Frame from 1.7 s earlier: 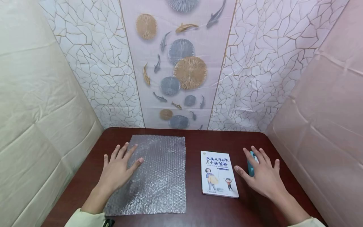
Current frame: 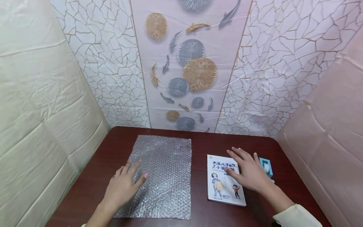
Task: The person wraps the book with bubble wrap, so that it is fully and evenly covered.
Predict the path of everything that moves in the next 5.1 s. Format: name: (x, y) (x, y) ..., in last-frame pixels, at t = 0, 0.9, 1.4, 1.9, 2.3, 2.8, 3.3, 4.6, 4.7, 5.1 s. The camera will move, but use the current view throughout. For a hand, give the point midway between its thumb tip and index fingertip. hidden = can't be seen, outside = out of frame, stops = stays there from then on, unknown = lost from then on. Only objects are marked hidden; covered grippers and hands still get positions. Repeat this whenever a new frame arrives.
clear bubble wrap sheet: (159, 173) (159, 173) (159, 173) (159, 173) (159, 173) (158, 174) (158, 175) (153, 178) stops
left hand: (149, 166) (146, 182) (146, 185) (147, 189) (147, 195) (147, 196) (145, 195) (139, 194) (138, 194) (136, 194)
right hand: (229, 159) (205, 156) (196, 155) (190, 158) (187, 159) (186, 163) (187, 165) (186, 176) (186, 177) (183, 179)

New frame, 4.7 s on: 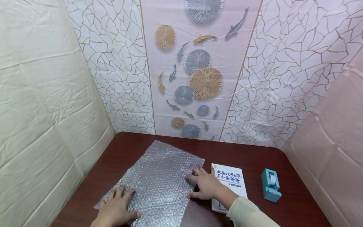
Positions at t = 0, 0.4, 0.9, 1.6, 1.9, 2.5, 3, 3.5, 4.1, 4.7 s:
left hand: (141, 200) (139, 200) (136, 200) (135, 198) (134, 198) (133, 197) (132, 196) (135, 189) (141, 179) (151, 174)
right hand: (189, 184) (187, 187) (185, 190) (184, 192) (184, 193) (184, 194) (185, 195) (188, 191) (202, 184) (222, 187)

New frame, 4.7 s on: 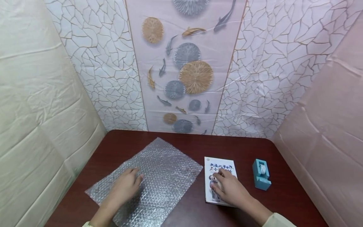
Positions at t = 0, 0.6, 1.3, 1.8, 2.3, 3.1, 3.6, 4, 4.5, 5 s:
white illustrated children's book: (219, 175) (219, 175) (219, 175) (219, 175) (219, 175) (219, 175) (225, 181) stops
left hand: (145, 171) (161, 169) (179, 168) (188, 172) (197, 178) (208, 187) (211, 191) (215, 188) (216, 183) (215, 177)
right hand: (215, 180) (229, 183) (237, 187) (238, 187) (238, 189) (237, 190) (237, 191) (238, 192) (237, 189) (240, 181)

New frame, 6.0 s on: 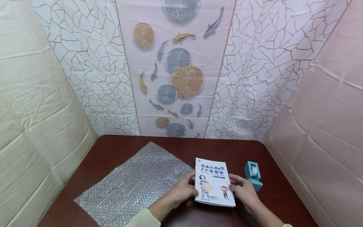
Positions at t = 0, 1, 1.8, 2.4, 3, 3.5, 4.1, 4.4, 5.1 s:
white illustrated children's book: (213, 181) (202, 182) (191, 183) (182, 182) (174, 181) (168, 182) (161, 183) (159, 183) (153, 183)
left hand: (201, 183) (189, 180) (178, 179) (169, 178) (161, 178) (156, 178) (149, 179) (147, 179) (141, 180)
right hand: (231, 179) (222, 177) (210, 178) (202, 177) (194, 177) (188, 177) (182, 177) (179, 177) (171, 180)

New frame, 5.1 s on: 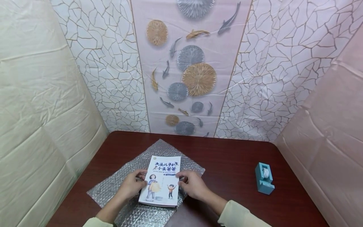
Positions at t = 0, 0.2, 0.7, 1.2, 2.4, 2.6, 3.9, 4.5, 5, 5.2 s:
clear bubble wrap sheet: (115, 186) (115, 186) (115, 186) (115, 186) (115, 186) (123, 193) (126, 189) stops
white illustrated children's book: (162, 180) (160, 180) (157, 179) stops
left hand: (151, 176) (149, 176) (146, 176) (145, 175) (149, 162) (149, 159) (150, 149) (152, 149) (155, 149) (156, 149)
right hand: (181, 179) (179, 178) (176, 176) (175, 176) (172, 186) stops

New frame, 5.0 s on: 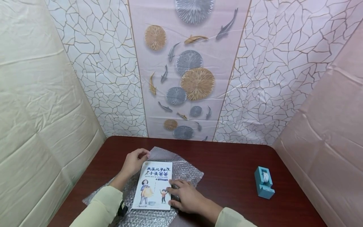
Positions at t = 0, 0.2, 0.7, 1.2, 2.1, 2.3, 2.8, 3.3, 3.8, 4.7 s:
clear bubble wrap sheet: (128, 198) (128, 198) (127, 200) (126, 200) (125, 198) (125, 200) (121, 205) (122, 206) (123, 205) (125, 207)
left hand: (153, 154) (154, 154) (155, 159) (155, 168) (159, 174) (161, 175) (161, 176) (161, 177) (161, 177) (159, 180)

